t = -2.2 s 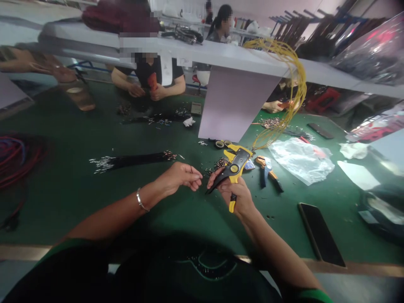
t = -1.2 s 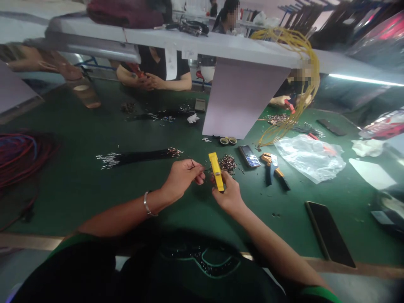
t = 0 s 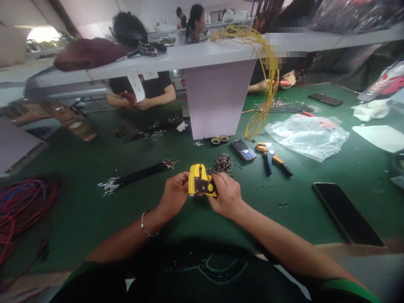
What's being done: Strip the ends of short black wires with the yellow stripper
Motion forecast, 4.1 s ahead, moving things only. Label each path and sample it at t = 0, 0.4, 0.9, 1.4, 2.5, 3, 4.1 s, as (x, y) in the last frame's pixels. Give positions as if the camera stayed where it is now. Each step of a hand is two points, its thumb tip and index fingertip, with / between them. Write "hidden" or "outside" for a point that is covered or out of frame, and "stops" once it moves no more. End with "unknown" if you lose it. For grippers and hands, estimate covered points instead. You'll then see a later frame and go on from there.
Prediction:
yellow and black wire stripper: (204, 184) (203, 185) (206, 184) (210, 175) (212, 173) (212, 174) (210, 182)
short black wire: (186, 180) (186, 182) (188, 181) (188, 174) (188, 170) (181, 166) (175, 164)
left hand: (200, 181)/(199, 181) (201, 181)/(199, 183) (203, 182)/(199, 184) (202, 179)/(201, 182) (199, 171)/(198, 173) (190, 165)/(189, 167) (186, 165)/(186, 167)
right hand: (209, 189)/(208, 180) (212, 190)/(209, 184) (211, 190)/(211, 190) (209, 187)/(212, 188) (205, 182)/(210, 181) (208, 186)/(209, 181) (208, 203)/(201, 192)

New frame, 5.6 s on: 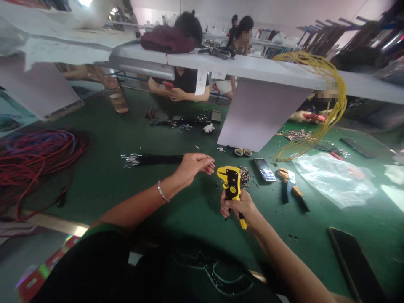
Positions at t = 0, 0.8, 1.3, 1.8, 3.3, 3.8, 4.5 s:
yellow and black wire stripper: (233, 189) (223, 195) (223, 196) (220, 196) (234, 203) (227, 206) (236, 203)
short black wire: (206, 156) (205, 155) (207, 157) (208, 159) (215, 169) stops
left hand: (214, 160)/(215, 163) (209, 159)/(212, 159) (211, 162)/(212, 161) (209, 159)/(211, 159) (216, 175)/(217, 175) (216, 173)/(216, 174) (215, 177)/(219, 174)
right hand: (223, 203)/(223, 198) (215, 208)/(216, 203) (214, 210)/(215, 204) (210, 207)/(214, 203) (230, 225)/(227, 218) (230, 227)/(225, 220) (232, 227)/(229, 217)

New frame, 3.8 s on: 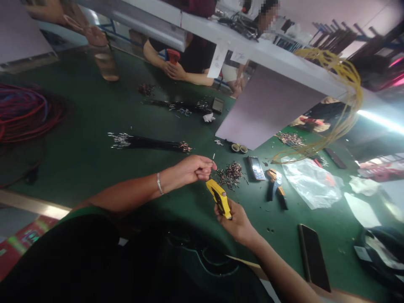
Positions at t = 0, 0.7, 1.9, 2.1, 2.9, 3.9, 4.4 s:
yellow and black wire stripper: (220, 200) (231, 199) (226, 201) (223, 204) (230, 201) (234, 207) (243, 206)
left hand: (214, 167)/(215, 169) (213, 172)/(218, 169) (213, 169)/(216, 170) (214, 169)/(215, 171) (212, 175)/(217, 172) (211, 176)/(218, 172) (218, 163)/(222, 161)
right hand: (220, 220)/(217, 214) (224, 222)/(222, 212) (220, 220)/(220, 212) (220, 221)/(218, 213) (226, 225)/(223, 215) (228, 231)/(225, 219) (235, 229)/(234, 218)

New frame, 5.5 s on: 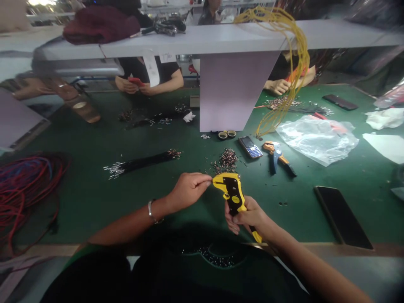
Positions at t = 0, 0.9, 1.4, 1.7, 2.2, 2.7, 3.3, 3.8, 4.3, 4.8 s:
yellow and black wire stripper: (234, 198) (236, 192) (240, 196) (242, 196) (243, 187) (242, 178) (241, 173) (242, 169) (236, 178) (240, 177)
short black wire: (209, 181) (207, 181) (206, 183) (207, 183) (199, 170) (205, 176) (211, 186) (208, 176) (209, 178) (204, 176)
left hand: (209, 182)/(214, 184) (207, 183)/(210, 188) (207, 185)/(209, 190) (207, 184)/(208, 188) (198, 170)/(201, 172) (202, 176)/(206, 179) (208, 186)/(212, 191) (212, 176)/(206, 189) (218, 177)/(212, 182) (215, 179)/(213, 180)
right hand: (233, 223)/(229, 215) (241, 221)/(233, 210) (247, 227)/(238, 217) (247, 225)/(237, 215) (245, 214)/(236, 203) (235, 198)/(227, 185) (228, 193)/(221, 179) (232, 191)/(227, 177) (230, 202)/(225, 188) (231, 199)/(229, 184)

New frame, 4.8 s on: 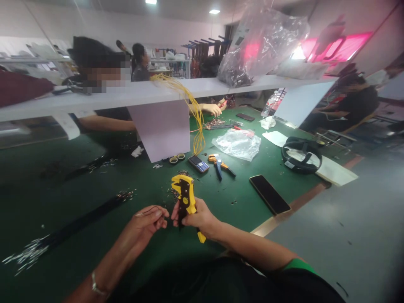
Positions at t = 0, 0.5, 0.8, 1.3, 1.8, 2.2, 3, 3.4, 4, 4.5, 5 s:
yellow and black wire stripper: (186, 199) (180, 206) (181, 206) (184, 216) (185, 219) (185, 216) (175, 223) (177, 218) (175, 221) stops
short black wire: (154, 212) (153, 218) (150, 219) (130, 210) (128, 209) (130, 209) (137, 208) (134, 207) (135, 210) stops
left hand: (165, 211)/(165, 212) (168, 217)/(168, 219) (165, 216)/(166, 216) (144, 207)/(144, 208) (138, 205)/(139, 205) (140, 204)/(142, 204) (145, 204)/(146, 204) (139, 202)/(139, 200) (141, 202)/(142, 203) (143, 204)/(144, 204) (143, 204)/(145, 204)
right hand: (182, 225)/(178, 211) (176, 231)/(173, 216) (177, 228)/(174, 217) (180, 240)/(176, 229) (178, 238)/(177, 229) (177, 237)/(177, 225) (169, 247)/(163, 236) (172, 243)/(164, 231) (168, 247)/(165, 238) stops

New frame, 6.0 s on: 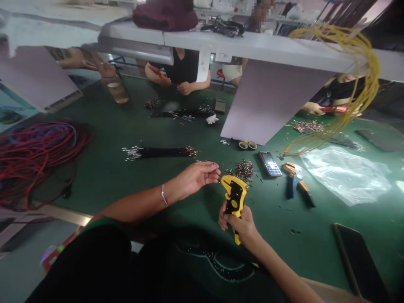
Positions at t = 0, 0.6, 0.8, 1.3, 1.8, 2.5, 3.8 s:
yellow and black wire stripper: (235, 199) (232, 199) (232, 200) (233, 200) (236, 200) (231, 202) (223, 197)

